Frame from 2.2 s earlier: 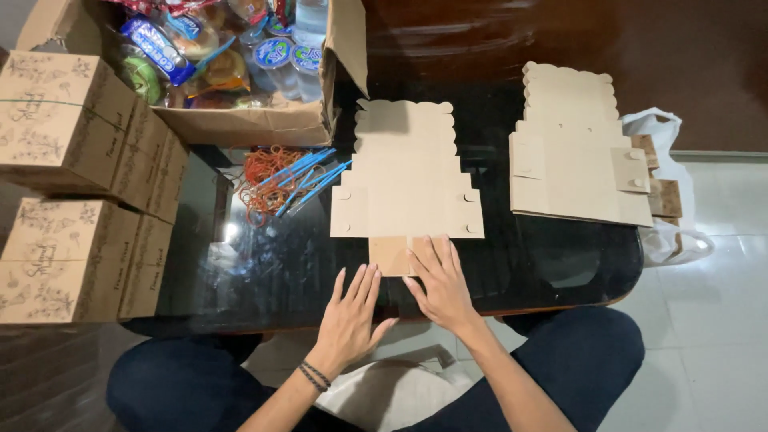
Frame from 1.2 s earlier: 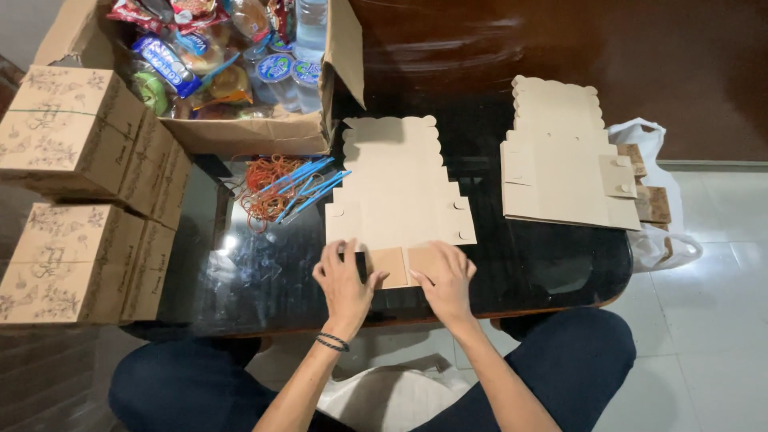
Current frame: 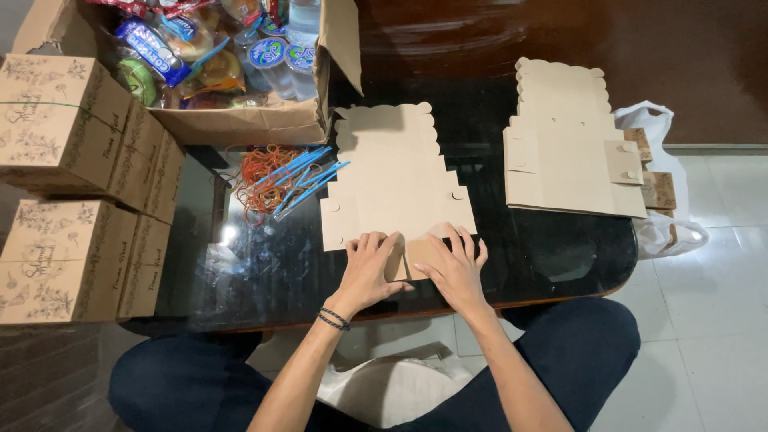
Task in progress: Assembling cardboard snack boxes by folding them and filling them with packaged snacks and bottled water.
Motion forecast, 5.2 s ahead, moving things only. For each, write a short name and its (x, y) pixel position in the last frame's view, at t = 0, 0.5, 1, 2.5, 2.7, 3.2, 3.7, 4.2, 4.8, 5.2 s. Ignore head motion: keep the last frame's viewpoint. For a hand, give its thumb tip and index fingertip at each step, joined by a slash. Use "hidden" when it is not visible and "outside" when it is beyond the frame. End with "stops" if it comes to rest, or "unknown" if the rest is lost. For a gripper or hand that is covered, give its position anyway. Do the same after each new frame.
left hand: (405, 290)/(398, 237) (416, 289)/(403, 261) (380, 285)/(328, 236) (370, 281)/(326, 232) (376, 278)/(342, 222) (380, 275)/(367, 237) (381, 274)/(365, 237) (383, 275)/(365, 238) (379, 284)/(358, 215) (380, 285)/(360, 206)
right hand: (415, 264)/(429, 239) (416, 263)/(429, 240) (416, 270)/(474, 226) (418, 271)/(474, 222) (421, 270)/(458, 228) (417, 268)/(446, 251) (436, 260)/(465, 250) (432, 253)/(441, 237) (413, 276)/(434, 223) (414, 288)/(428, 213)

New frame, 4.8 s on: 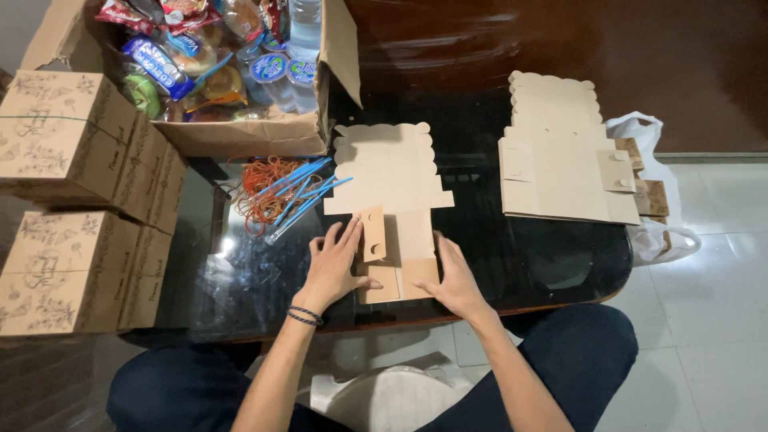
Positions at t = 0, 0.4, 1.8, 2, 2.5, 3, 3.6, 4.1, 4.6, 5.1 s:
brown cardboard snack box blank with scalloped lid: (390, 212) (390, 212) (393, 221) (396, 230) (395, 234) (397, 254) stops
left hand: (380, 291)/(359, 224) (381, 293)/(360, 215) (381, 297)/(366, 268) (373, 291)/(367, 283) (361, 275)/(328, 237) (367, 303)/(322, 251) (372, 302)/(324, 242) (354, 266)/(311, 240) (349, 250)/(330, 241) (347, 238)/(334, 228)
right hand: (414, 284)/(433, 231) (415, 295)/(427, 221) (419, 297)/(425, 265) (429, 279)/(429, 276) (429, 262)/(441, 244) (429, 288)/(467, 235) (426, 283)/(453, 239) (411, 288)/(432, 239) stops

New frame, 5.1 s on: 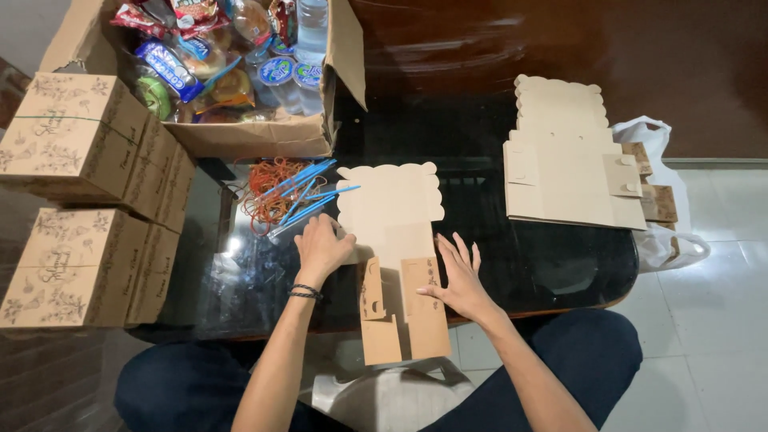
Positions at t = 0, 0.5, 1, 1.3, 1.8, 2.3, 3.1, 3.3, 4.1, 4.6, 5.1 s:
brown cardboard snack box blank with scalloped lid: (395, 259) (395, 258) (398, 256) (396, 254) (395, 252) (395, 253) (398, 274) (396, 275) (399, 268) (401, 275) (403, 276)
left hand: (350, 240)/(337, 231) (350, 264)/(331, 240) (381, 289)/(363, 240) (384, 296)/(358, 226) (386, 295)/(358, 220) (383, 285)/(361, 243) (367, 274)/(357, 256) (366, 276)/(338, 224) (371, 263)/(332, 190) (375, 275)/(344, 233) (375, 274)/(359, 231)
right hand: (412, 291)/(433, 241) (411, 288)/(432, 241) (410, 290)/(433, 246) (408, 291)/(435, 231) (411, 291)/(427, 227) (412, 284)/(428, 246) (426, 269)/(437, 255) (419, 273)/(456, 225) (420, 269)/(454, 224) (426, 272)/(456, 229) (426, 274)/(445, 236)

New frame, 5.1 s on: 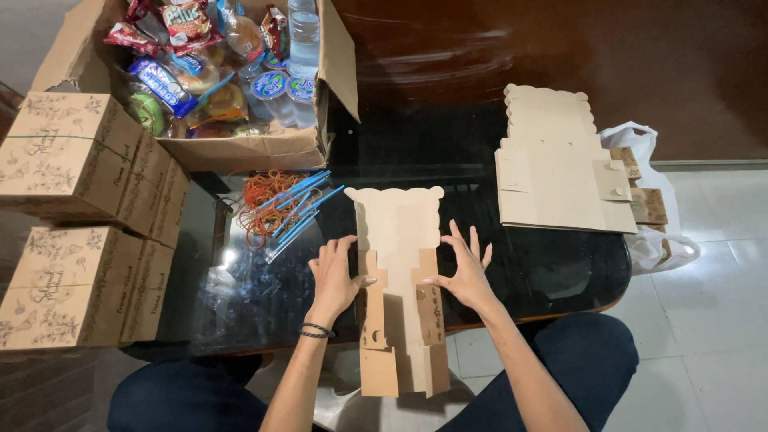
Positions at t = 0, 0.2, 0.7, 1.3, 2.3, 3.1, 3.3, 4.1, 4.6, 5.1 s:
brown cardboard snack box blank with scalloped lid: (400, 284) (398, 285) (398, 285) (397, 285) (398, 282) (398, 281) (398, 282) (398, 277) (400, 264) (394, 248)
left hand: (371, 283)/(355, 241) (372, 283)/(361, 244) (370, 286)/(357, 224) (365, 277)/(359, 219) (365, 240)/(350, 222) (368, 238)/(362, 227) (343, 240)/(347, 220) (366, 366)/(391, 344) (385, 346)/(397, 317) (357, 338)/(378, 303)
right hand: (423, 282)/(440, 243) (422, 282)/(430, 243) (423, 286)/(427, 224) (422, 288)/(426, 221) (425, 236)/(444, 208) (421, 233)/(434, 213) (453, 237)/(458, 221) (425, 375)/(414, 352) (410, 356)/(400, 326) (435, 342)/(415, 289)

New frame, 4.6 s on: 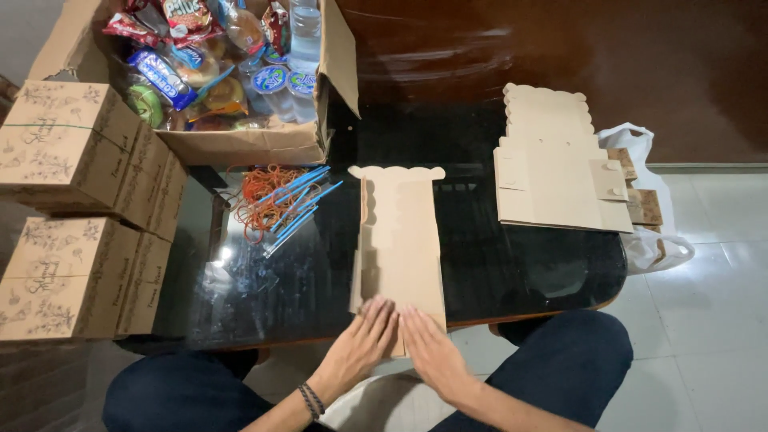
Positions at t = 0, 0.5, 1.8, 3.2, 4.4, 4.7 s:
brown cardboard snack box blank with scalloped lid: (400, 259) (393, 244) (394, 233) stops
left hand: (384, 340)/(397, 312) (356, 332)/(378, 297) (372, 274)/(355, 284) (367, 289)/(359, 257) (373, 291)/(349, 253) (361, 298)/(373, 283)
right hand: (408, 351)/(399, 321) (433, 338)/(415, 284) (418, 276)/(438, 272) (344, 323)/(353, 274) (418, 295)/(438, 257) (429, 292)/(427, 276)

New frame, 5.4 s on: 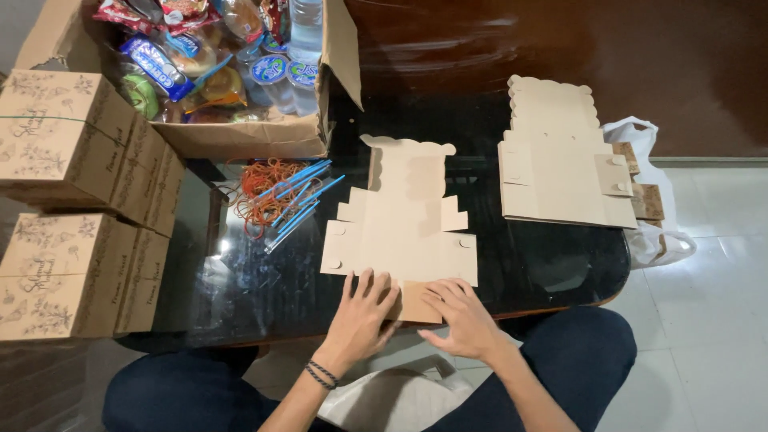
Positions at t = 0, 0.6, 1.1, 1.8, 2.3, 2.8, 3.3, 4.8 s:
brown cardboard snack box blank with scalloped lid: (403, 230) (405, 227) (403, 225) (401, 235) (401, 253) (401, 264) (399, 265) (394, 264)
left hand: (401, 319)/(397, 284) (407, 307)/(393, 288) (408, 304)/(392, 282) (419, 323)/(388, 251) (388, 275)/(366, 257) (393, 304)/(395, 277) (389, 305)/(390, 285) (389, 301)/(398, 275)
right hand: (418, 333)/(423, 296) (440, 172)/(455, 170) (447, 185)/(456, 181) (447, 219)/(435, 208) (443, 250)/(440, 246) (436, 282)/(431, 270) (436, 309)/(420, 272) (384, 241)/(407, 212)

